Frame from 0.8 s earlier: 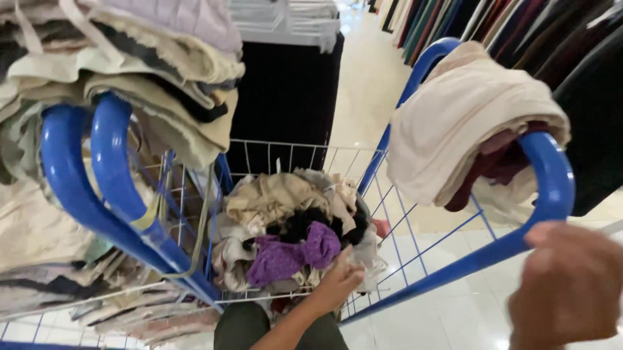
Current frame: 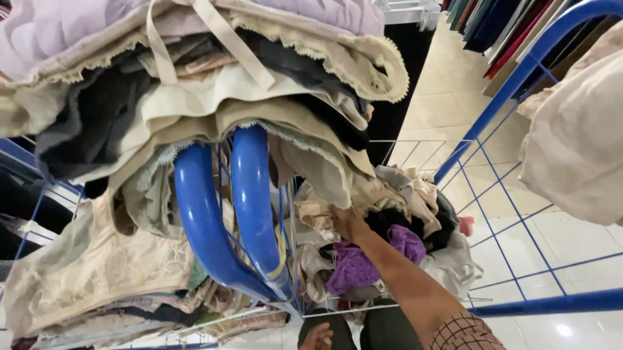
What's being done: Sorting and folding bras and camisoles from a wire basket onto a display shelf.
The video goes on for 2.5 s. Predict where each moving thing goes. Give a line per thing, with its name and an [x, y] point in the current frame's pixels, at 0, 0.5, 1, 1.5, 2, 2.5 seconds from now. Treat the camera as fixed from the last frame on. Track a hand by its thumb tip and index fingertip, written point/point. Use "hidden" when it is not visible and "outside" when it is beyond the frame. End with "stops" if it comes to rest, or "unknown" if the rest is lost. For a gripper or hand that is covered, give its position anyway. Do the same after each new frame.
beige bra: [368, 197] [364, 193] [365, 182] [348, 255] [368, 271] outside
right hand: [335, 219]/[330, 206] [337, 220]/[338, 207] [353, 205]/[355, 198] [373, 294]/[363, 280] [358, 259]/[377, 234] [439, 277]/[445, 273]

